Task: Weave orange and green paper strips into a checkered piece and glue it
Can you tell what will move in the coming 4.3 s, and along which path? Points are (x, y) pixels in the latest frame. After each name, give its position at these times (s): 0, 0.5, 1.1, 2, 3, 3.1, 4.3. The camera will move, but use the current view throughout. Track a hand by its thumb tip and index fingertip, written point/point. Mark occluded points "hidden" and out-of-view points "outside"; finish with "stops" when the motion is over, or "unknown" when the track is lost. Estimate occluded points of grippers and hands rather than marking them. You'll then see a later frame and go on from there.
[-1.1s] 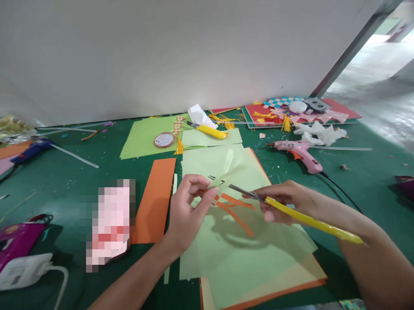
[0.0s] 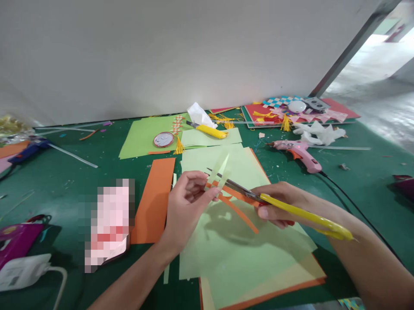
scissors with yellow and red handles: (270, 203) (267, 207) (265, 208) (263, 209) (262, 208) (262, 208) (271, 175)
left hand: (217, 187)/(207, 181) (216, 187)/(205, 182) (215, 188)/(204, 180) (214, 188)/(201, 170) (214, 186)/(203, 169) (214, 185)/(202, 170) (210, 180)/(206, 185)
right hand: (257, 215)/(266, 216) (254, 223)/(263, 222) (250, 223)/(257, 225) (247, 219)/(261, 223) (246, 220)/(258, 221) (246, 220)/(259, 221) (278, 186)/(251, 167)

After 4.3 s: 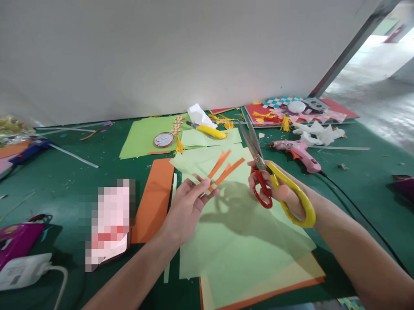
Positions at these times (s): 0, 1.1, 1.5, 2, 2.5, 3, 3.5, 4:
scissors with yellow and red handles: (270, 175) (257, 193) (278, 175) (293, 165) (279, 199) (276, 201) (278, 199) (251, 169)
woven orange and green paper strip piece: (209, 184) (228, 203) (227, 202) (207, 183) (189, 173) (180, 168) (181, 173) (199, 184)
left hand: (210, 179)/(206, 184) (233, 201)/(226, 202) (234, 200)/(226, 203) (213, 179)/(206, 184) (198, 175)/(189, 174) (188, 172)/(183, 171) (192, 175)/(184, 172) (207, 185)/(195, 176)
right hand: (276, 185)/(250, 166) (238, 199)/(241, 184) (252, 185)/(260, 169) (276, 162)/(274, 158) (275, 225)/(256, 197) (280, 230)/(255, 210) (280, 205)/(254, 204) (223, 174)/(232, 164)

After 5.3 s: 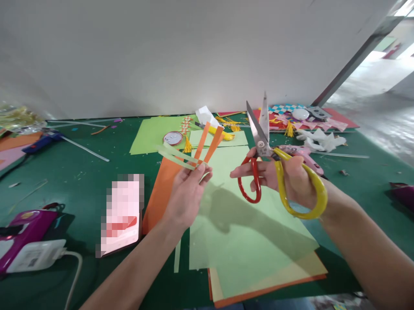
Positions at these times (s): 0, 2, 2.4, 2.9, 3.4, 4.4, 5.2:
scissors with yellow and red handles: (273, 162) (295, 179) (282, 193) (277, 193) (272, 195) stops
woven orange and green paper strip piece: (199, 164) (208, 165) (207, 163) (216, 170) (221, 173) stops
left hand: (205, 164)/(205, 167) (212, 171)/(210, 173) (213, 168)/(214, 173) (222, 175)/(221, 181) (227, 179)/(225, 185) (227, 179)/(224, 188) (227, 180)/(223, 189)
right hand: (292, 154)/(250, 162) (280, 195)/(271, 183) (270, 206)/(262, 196) (264, 204)/(262, 200) (258, 207)/(254, 199) (255, 207)/(251, 198) (255, 206)/(255, 200)

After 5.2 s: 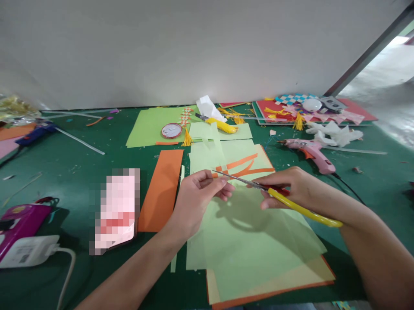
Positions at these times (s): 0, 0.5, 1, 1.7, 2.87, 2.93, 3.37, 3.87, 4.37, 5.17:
scissors with yellow and red handles: (276, 195) (276, 195) (276, 192) (284, 175) (289, 162) (288, 162) (300, 149) (309, 191) (284, 192) (276, 195)
woven orange and green paper strip piece: (221, 171) (221, 170) (220, 169) (207, 161) (246, 187) (246, 190) (230, 176) (207, 162) (218, 168) (221, 172)
left hand: (228, 177)/(224, 187) (227, 177)/(225, 185) (226, 175)/(223, 184) (216, 167)/(216, 172) (234, 178)/(244, 204) (239, 186)/(244, 203) (232, 182)/(224, 182) (213, 165)/(204, 166) (222, 171)/(213, 172) (227, 173)/(214, 176)
right hand: (259, 206)/(259, 199) (259, 207)/(255, 198) (263, 207)/(258, 194) (271, 180)/(266, 187) (257, 176)/(264, 159) (257, 178)/(263, 161) (286, 151)/(276, 145) (292, 202)/(278, 189) (266, 203)/(261, 194) (259, 205)/(256, 198)

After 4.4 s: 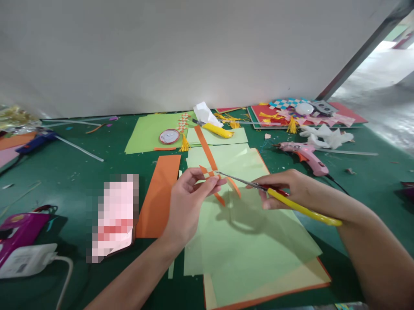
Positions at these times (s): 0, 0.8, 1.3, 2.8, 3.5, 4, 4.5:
scissors with yellow and red handles: (277, 195) (270, 198) (269, 198) (268, 196) (270, 193) (269, 190) (272, 193)
woven orange and green paper strip piece: (213, 174) (216, 178) (216, 178) (215, 178) (211, 175) (221, 180) (228, 192)
left hand: (217, 176)/(208, 177) (221, 179)/(209, 181) (222, 178)/(209, 181) (222, 180)/(211, 181) (217, 177)/(206, 180) (221, 178)/(218, 185) (230, 186)/(226, 195)
right hand: (260, 206)/(256, 198) (253, 209)/(251, 202) (252, 209)/(252, 202) (255, 210)/(246, 195) (262, 212)/(252, 193) (258, 204)/(250, 189) (264, 211)/(248, 191)

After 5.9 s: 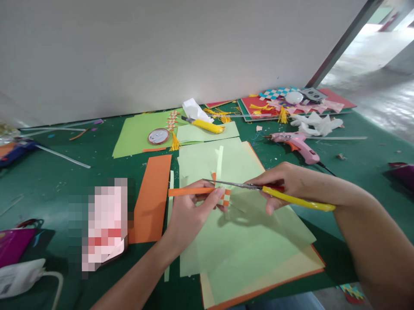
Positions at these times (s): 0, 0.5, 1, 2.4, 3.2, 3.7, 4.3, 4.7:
scissors with yellow and red handles: (268, 191) (269, 192) (269, 187) (256, 167) (276, 183) (265, 193) stops
woven orange and green paper strip piece: (223, 195) (223, 196) (223, 196) (227, 193) (202, 179) (213, 187) stops
left hand: (223, 188)/(223, 196) (223, 189)/(224, 198) (223, 189)/(221, 201) (230, 193)/(226, 202) (204, 178)/(204, 186) (215, 185)/(214, 193) stops
right hand: (263, 214)/(244, 192) (263, 213)/(245, 192) (262, 208)/(250, 189) (232, 185)/(237, 170) (263, 200)/(258, 185) (251, 209)/(243, 193) (250, 212)/(248, 197) (249, 212)/(248, 197)

